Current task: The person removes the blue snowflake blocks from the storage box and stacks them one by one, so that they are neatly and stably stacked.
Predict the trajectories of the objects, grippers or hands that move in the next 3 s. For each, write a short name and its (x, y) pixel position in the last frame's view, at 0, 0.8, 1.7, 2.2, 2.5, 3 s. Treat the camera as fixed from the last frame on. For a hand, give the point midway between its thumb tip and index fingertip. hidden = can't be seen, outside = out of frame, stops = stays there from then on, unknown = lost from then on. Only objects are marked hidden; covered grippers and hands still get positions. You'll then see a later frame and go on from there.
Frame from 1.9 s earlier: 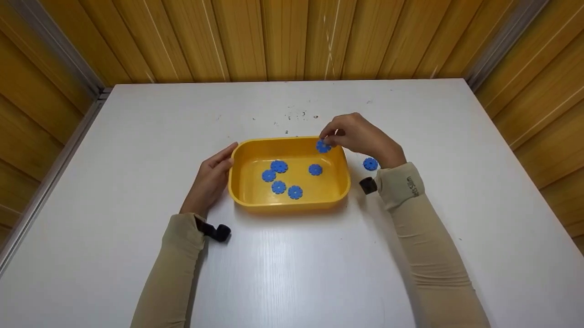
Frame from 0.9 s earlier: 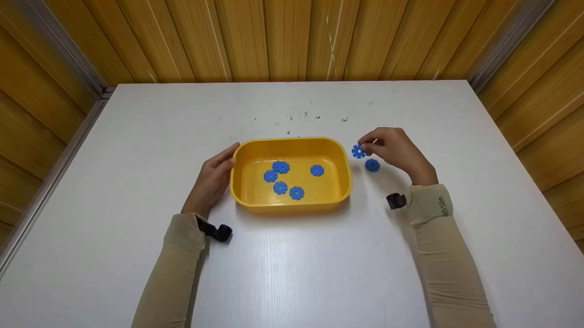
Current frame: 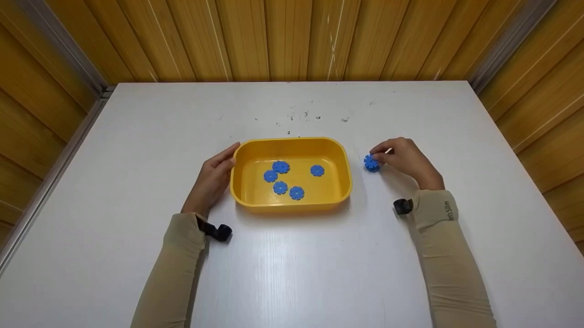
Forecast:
right hand: (378, 158) (380, 163) (381, 162) (379, 156) (375, 151) (363, 145)

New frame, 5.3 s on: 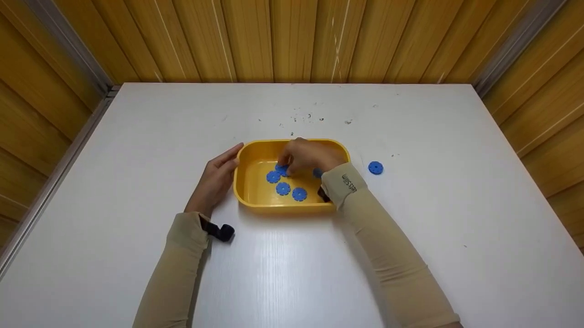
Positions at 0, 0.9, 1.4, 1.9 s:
blue snowflake block: (284, 170) (290, 176) (297, 176) (305, 170)
right hand: (288, 174) (293, 179) (300, 177) (307, 172)

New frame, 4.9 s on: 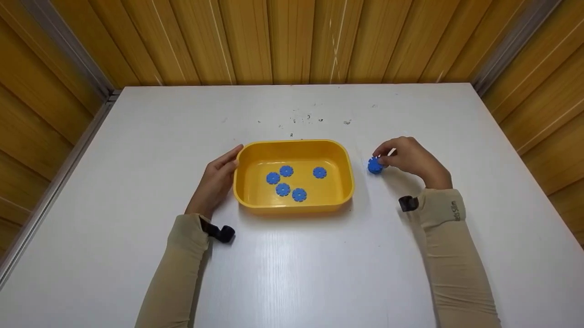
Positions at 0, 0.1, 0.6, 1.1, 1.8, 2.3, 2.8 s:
right hand: (382, 163) (383, 163) (385, 163) (384, 165) (383, 164) (381, 159) (370, 153)

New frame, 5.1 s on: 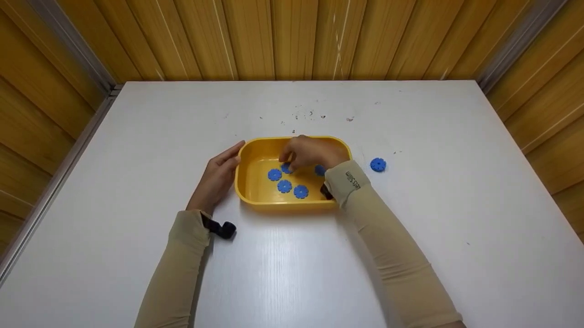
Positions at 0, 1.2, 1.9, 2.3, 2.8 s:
blue snowflake block: (287, 169) (295, 175) (299, 173) (303, 168) (310, 161)
right hand: (289, 171) (297, 179) (303, 175) (307, 170) (315, 162)

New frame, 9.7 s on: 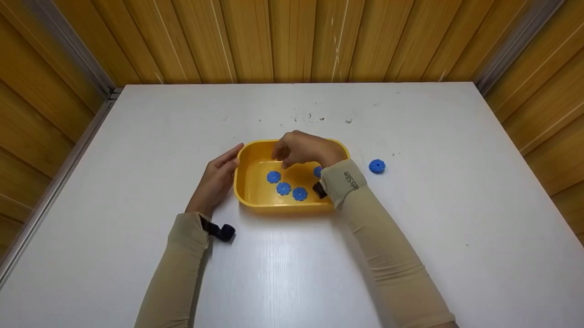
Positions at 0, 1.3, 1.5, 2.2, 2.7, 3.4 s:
blue snowflake block: (274, 177) (275, 178) (276, 177) (286, 173) (294, 168) (305, 162)
right hand: (282, 167) (280, 183) (281, 181) (290, 174) (298, 169) (311, 162)

